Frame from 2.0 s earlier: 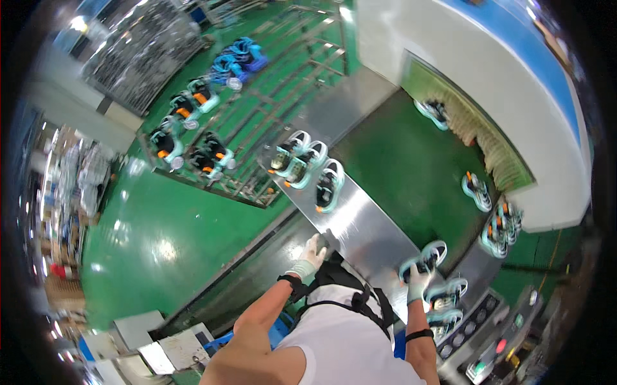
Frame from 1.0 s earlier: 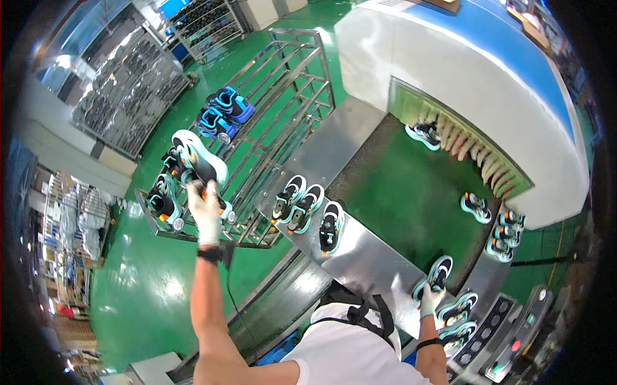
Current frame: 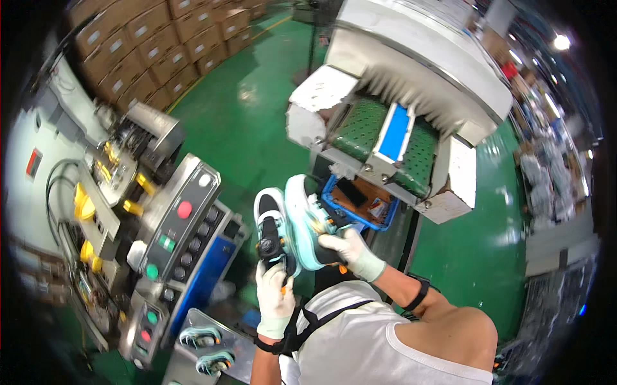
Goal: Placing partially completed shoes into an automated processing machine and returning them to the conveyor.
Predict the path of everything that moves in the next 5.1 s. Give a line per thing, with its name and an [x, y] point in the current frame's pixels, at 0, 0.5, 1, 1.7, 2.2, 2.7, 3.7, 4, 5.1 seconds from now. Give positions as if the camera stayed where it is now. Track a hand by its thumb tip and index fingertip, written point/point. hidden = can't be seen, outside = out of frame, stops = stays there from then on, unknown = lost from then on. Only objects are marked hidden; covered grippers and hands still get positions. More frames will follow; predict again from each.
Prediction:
black and mint sneaker: [310, 221] [429, 148] hidden hidden hidden hidden hidden hidden hidden
black and mint sneaker: [274, 231] [371, 113] [379, 97] stops
black and mint sneaker: outside outside outside outside outside outside [130, 253] [91, 272] [82, 299]
black and mint sneaker: hidden hidden hidden hidden hidden [73, 324] [88, 280] [69, 295] [189, 381]
left hand: [291, 279]/[287, 274] [371, 130]/[376, 121] [247, 312]/[242, 310] outside outside outside/[184, 383] [89, 277]/[82, 282] [75, 304]/[69, 306] [196, 379]/outside
right hand: [321, 240]/[317, 230] [427, 146]/[431, 144] [278, 228]/[266, 213] [272, 256]/[268, 242] [244, 322]/[234, 308] outside/[187, 378] [143, 260]/[146, 250] [96, 269]/[102, 264] [85, 301]/[80, 290]

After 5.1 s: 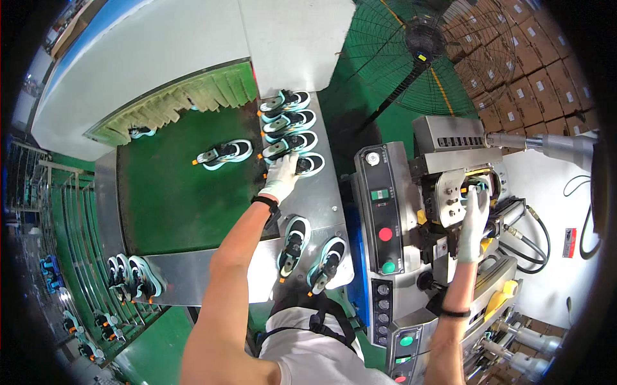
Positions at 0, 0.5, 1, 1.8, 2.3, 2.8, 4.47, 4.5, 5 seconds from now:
black and mint sneaker: [475, 190] [485, 201] hidden hidden hidden hidden hidden hidden hidden
black and mint sneaker: [142, 132] [142, 132] [142, 132] [167, 201] [307, 359] outside [463, 306] [469, 318] hidden
black and mint sneaker: [472, 339] [472, 339] [472, 339] [472, 339] [472, 339] [472, 339] [228, 282] [235, 266] [245, 248]
left hand: [296, 176]/[295, 156] [231, 254]/[219, 238] [169, 163]/[160, 151] [175, 195]/[177, 194] [306, 293]/[310, 294] [447, 369]/[457, 364] [228, 283]/[215, 262] [221, 274]/[206, 254] [258, 272]/[245, 251]
right hand: [471, 192]/[478, 187] [377, 261]/[404, 247] [335, 337]/[352, 332] [258, 291]/[279, 278] [283, 340]/[315, 319] outside/[391, 383] [465, 304]/[462, 302] [467, 307]/[464, 304] [381, 312]/[402, 301]

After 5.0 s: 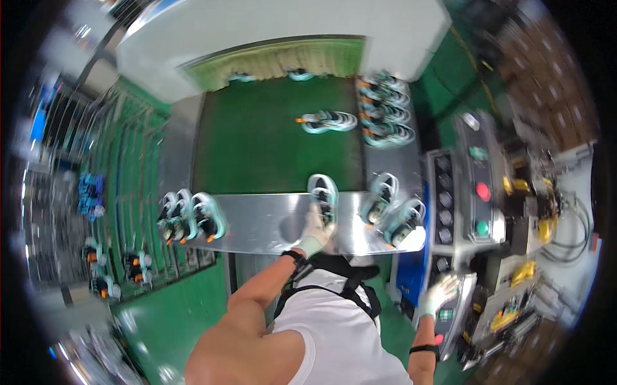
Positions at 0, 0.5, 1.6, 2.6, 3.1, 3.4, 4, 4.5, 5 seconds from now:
black and mint sneaker: [323, 199] [338, 203] [349, 213] outside outside outside hidden hidden hidden
black and mint sneaker: hidden [91, 246] [255, 155] outside outside outside outside hidden hidden
left hand: [332, 225]/[321, 204] [170, 248]/[161, 243] [250, 207]/[241, 193] outside outside outside [380, 364]/[392, 364] [334, 234]/[338, 224] [330, 110]/[321, 105]
right hand: [434, 286]/[455, 274] [332, 221]/[345, 195] [353, 213]/[359, 207] outside outside outside outside outside [387, 335]/[403, 334]

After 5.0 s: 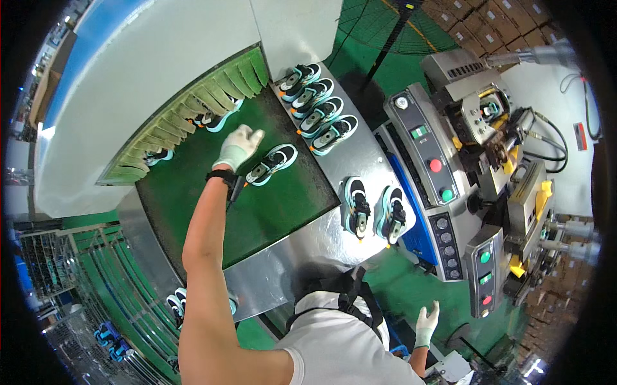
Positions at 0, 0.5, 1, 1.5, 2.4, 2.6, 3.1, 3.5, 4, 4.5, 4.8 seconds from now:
black and mint sneaker: [490, 106] [490, 106] [490, 106] [468, 100] [364, 184] [346, 182] [346, 147] [344, 151] [345, 151] [444, 258] [442, 337]
black and mint sneaker: [334, 135] [334, 135] [334, 135] [334, 135] [334, 135] [334, 135] [334, 135] [330, 130] [327, 133] [430, 234] [453, 316]
black and mint sneaker: [272, 164] [327, 212] [491, 230] [507, 253] [488, 115] [477, 110] [489, 103] [489, 103] [489, 103] hidden hidden
left hand: [262, 139]/[250, 136] [313, 217]/[307, 204] [494, 165]/[499, 147] [474, 104]/[470, 89] [358, 194]/[347, 175] [352, 191]/[341, 173] [355, 154]/[347, 136] [331, 144]/[323, 125] [333, 146]/[320, 131] [420, 248]/[416, 232] [439, 320]/[445, 311]
right hand: [422, 309]/[435, 300] [392, 252]/[391, 239] [488, 256]/[474, 227] [506, 276]/[493, 253] [478, 101]/[477, 102] [474, 103]/[473, 105] [471, 141]/[483, 123] [400, 184]/[417, 161] [350, 151]/[353, 153] [440, 265]/[440, 257] [436, 340]/[437, 335]

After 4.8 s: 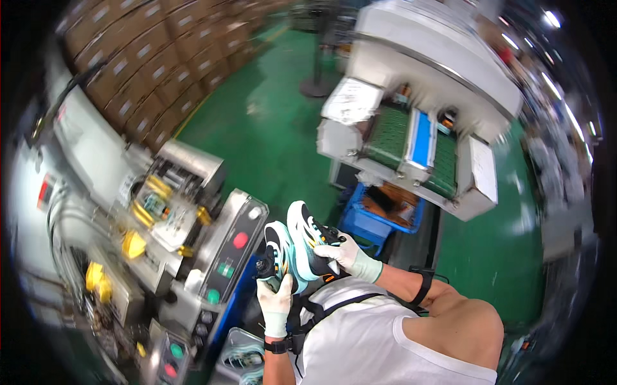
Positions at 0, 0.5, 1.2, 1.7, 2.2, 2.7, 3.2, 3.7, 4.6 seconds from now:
black and mint sneaker: [310, 241] [451, 150] hidden hidden hidden hidden [451, 112] stops
black and mint sneaker: [278, 255] [403, 120] [408, 99] stops
black and mint sneaker: [143, 184] [143, 184] [143, 184] [143, 184] [143, 184] [143, 184] [143, 184] [155, 194] outside
left hand: [292, 274]/[279, 266] [400, 133]/[392, 114] [267, 365]/[261, 362] outside outside outside [170, 283]/[147, 274] [166, 195]/[153, 199] outside
right hand: [319, 248]/[315, 234] [444, 158]/[460, 156] [315, 249]/[301, 240] [315, 271]/[313, 263] [290, 308]/[283, 299] outside [243, 280]/[235, 275] [288, 215]/[282, 201] [159, 182]/[164, 178]

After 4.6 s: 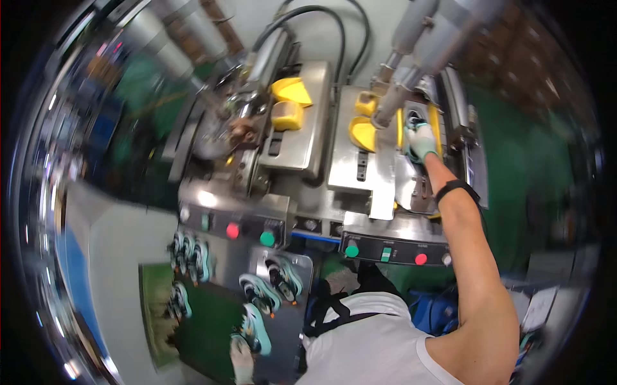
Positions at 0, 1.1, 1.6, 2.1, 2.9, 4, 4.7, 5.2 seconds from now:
black and mint sneaker: [253, 329] [262, 301] [258, 309] [393, 329] outside hidden hidden hidden
black and mint sneaker: [201, 260] [204, 250] [223, 276] [367, 317] [510, 357] hidden hidden hidden
black and mint sneaker: [181, 300] [181, 300] [181, 300] hidden hidden [190, 294] [267, 307] [341, 251]
left hand: [249, 330]/[249, 324] [209, 254]/[198, 247] [224, 280]/[219, 278] [347, 332]/[349, 318] [494, 362]/[500, 355] [198, 294]/[188, 292] [235, 321]/[231, 299] [230, 194]/[223, 180]
right hand: [429, 129]/[433, 130] [270, 321]/[260, 300] [258, 311]/[268, 297] [393, 341]/[406, 326] [497, 384]/outside [380, 297]/[386, 290] [265, 312]/[260, 301] [356, 275]/[345, 234]

